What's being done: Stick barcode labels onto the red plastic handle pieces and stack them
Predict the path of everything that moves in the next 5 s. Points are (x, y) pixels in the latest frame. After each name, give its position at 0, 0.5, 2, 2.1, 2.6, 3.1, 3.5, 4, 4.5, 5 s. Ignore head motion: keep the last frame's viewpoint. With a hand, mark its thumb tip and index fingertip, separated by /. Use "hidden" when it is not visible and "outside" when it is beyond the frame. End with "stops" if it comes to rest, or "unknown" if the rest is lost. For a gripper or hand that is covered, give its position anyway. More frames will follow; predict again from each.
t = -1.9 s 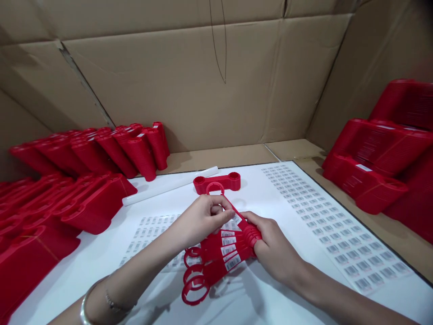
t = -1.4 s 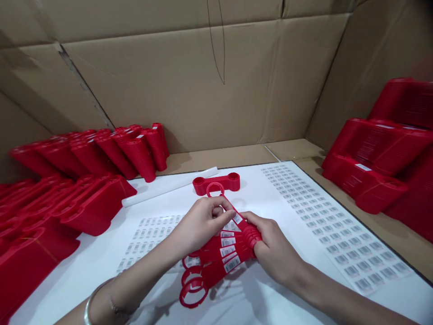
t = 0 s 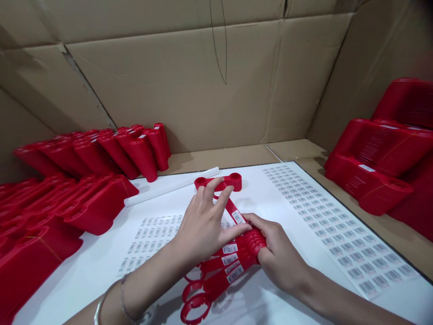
bunch of red plastic handles: (225, 258) (225, 241) (220, 252) (221, 251) (221, 250) (222, 252) (223, 253) (223, 256) (223, 256) (222, 244)
clear sheet of barcode labels: (154, 237) (154, 237) (154, 237) (168, 254) (170, 254) (153, 234) stops
left hand: (245, 224)/(235, 189) (208, 189)/(216, 187) (207, 222)/(206, 231) (208, 215)/(214, 218) (205, 215)/(210, 215) (230, 217)/(225, 226) (234, 216)/(232, 225) (236, 217)/(230, 221) (242, 222)/(231, 190) (211, 191)/(215, 187)
right hand: (260, 252)/(231, 229) (260, 242)/(233, 215) (254, 252)/(227, 236) (253, 250)/(227, 234) (254, 248)/(227, 230) (255, 247)/(229, 229) (256, 248)/(230, 230) (257, 250)/(231, 232) (256, 250)/(229, 229) (258, 244)/(230, 220)

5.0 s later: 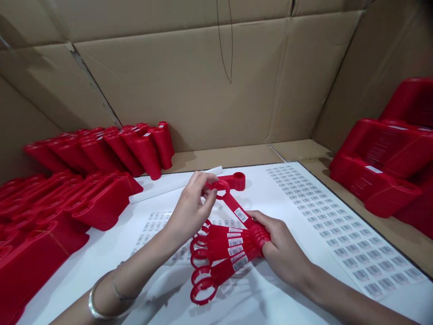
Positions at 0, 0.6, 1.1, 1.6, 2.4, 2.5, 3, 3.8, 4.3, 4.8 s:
bunch of red plastic handles: (227, 242) (226, 243) (225, 246) (226, 246) (225, 253) (225, 253) (227, 256) (225, 249) stops
clear sheet of barcode labels: (158, 229) (158, 229) (177, 251) (154, 238) stops
left hand: (216, 189)/(219, 185) (219, 211)/(213, 221) (208, 211)/(213, 213) (205, 209)/(199, 217) (235, 216)/(233, 226) (235, 216)/(233, 226) (242, 216)/(231, 209) (217, 189)/(221, 186) (206, 212)/(204, 216) (200, 216)/(196, 220)
right hand: (262, 242)/(234, 219) (261, 245)/(232, 219) (258, 246)/(231, 225) (259, 245)/(231, 225) (260, 250)/(230, 223) (260, 251)/(230, 224) (262, 253)/(231, 224) (259, 248)/(232, 222) (259, 248)/(231, 224) (255, 245)/(230, 228)

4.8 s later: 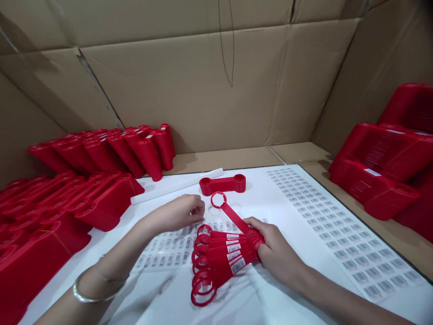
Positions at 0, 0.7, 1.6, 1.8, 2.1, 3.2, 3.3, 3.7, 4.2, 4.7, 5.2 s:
bunch of red plastic handles: (227, 249) (225, 256) (228, 256) (226, 256) (228, 250) (228, 255) (225, 258) (251, 207) (257, 182) stops
left hand: (202, 217)/(198, 221) (236, 221)/(231, 229) (244, 221)/(236, 196) (233, 209)/(228, 200) (217, 225)/(211, 231) (218, 277)/(219, 249) (227, 278)/(224, 251) (228, 198)/(226, 188) (220, 189)/(218, 185) (217, 189)/(214, 188) (214, 182)/(209, 184)
right hand: (256, 246)/(231, 229) (258, 252)/(232, 236) (261, 250)/(232, 228) (259, 250)/(230, 231) (257, 244)/(237, 234) (255, 269)/(233, 236) (250, 258)/(232, 236) (261, 214)/(263, 216) (256, 188)/(257, 185) (254, 189)/(253, 185) (248, 163)/(240, 157)

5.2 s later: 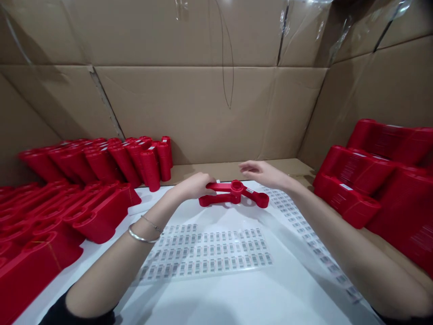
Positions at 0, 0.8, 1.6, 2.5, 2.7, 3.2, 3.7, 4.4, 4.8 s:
bunch of red plastic handles: (223, 187) (234, 207) (229, 219) (241, 210) (241, 210) (237, 213) (237, 213) (233, 216) (232, 215)
clear sheet of barcode labels: (203, 252) (206, 247) (223, 254) (233, 256) (237, 254) stops
left hand: (215, 193)/(211, 195) (225, 308)/(241, 275) (229, 192)/(224, 197) (229, 227)/(228, 234) (237, 227)/(234, 232) (241, 210)/(237, 218) (241, 211)/(238, 220) (235, 210)/(230, 201) (224, 200)/(224, 193)
right hand: (246, 176)/(239, 170) (250, 228)/(241, 226) (242, 244)/(233, 241) (253, 230)/(247, 229) (253, 232)/(247, 230) (251, 235)/(246, 235) (250, 235)/(244, 235) (249, 243)/(244, 243) (249, 242)/(245, 241)

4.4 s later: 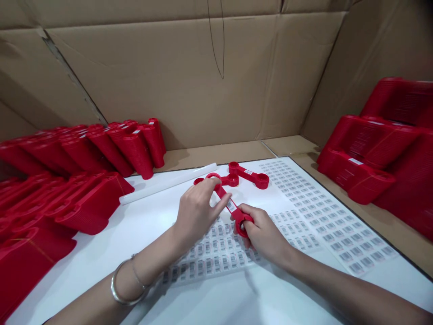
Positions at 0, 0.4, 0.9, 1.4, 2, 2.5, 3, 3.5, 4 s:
bunch of red plastic handles: (227, 200) (226, 200) (235, 202) (232, 211) (231, 216) stops
left hand: (229, 195)/(223, 186) (216, 185)/(216, 177) (221, 204)/(219, 210) (217, 216)/(214, 225) (229, 203)/(225, 212) (229, 202)/(225, 211) (232, 204)/(224, 212) (229, 204)/(225, 212) (228, 198)/(222, 187)
right hand: (245, 227)/(240, 228) (245, 226)/(241, 226) (250, 216)/(242, 213) (247, 224)/(239, 221) (246, 225)/(238, 223) (246, 225)/(239, 223) (246, 224)/(240, 225) (246, 226)/(241, 226) (246, 230)/(240, 229)

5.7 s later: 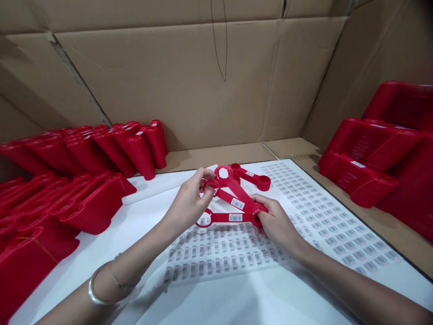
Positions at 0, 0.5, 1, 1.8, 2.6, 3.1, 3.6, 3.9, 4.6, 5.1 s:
bunch of red plastic handles: (233, 202) (230, 220) (231, 219) (232, 219) (232, 222) (231, 219) (231, 214) (235, 206) (231, 221) (230, 220)
left hand: (214, 187)/(217, 184) (212, 219)/(209, 227) (212, 221)/(214, 224) (231, 203)/(226, 211) (231, 203)/(227, 212) (231, 198)/(222, 187) (211, 182)/(215, 180) (214, 194)/(214, 200) (207, 224)/(208, 226) (208, 225)/(211, 220)
right hand: (253, 214)/(241, 209) (250, 231)/(237, 227) (251, 231)/(238, 227) (251, 227)/(241, 225) (253, 229)/(243, 228) (251, 229)/(243, 229) (250, 226)/(242, 225) (253, 217)/(245, 215) (248, 231)/(238, 229) (251, 231)/(239, 227)

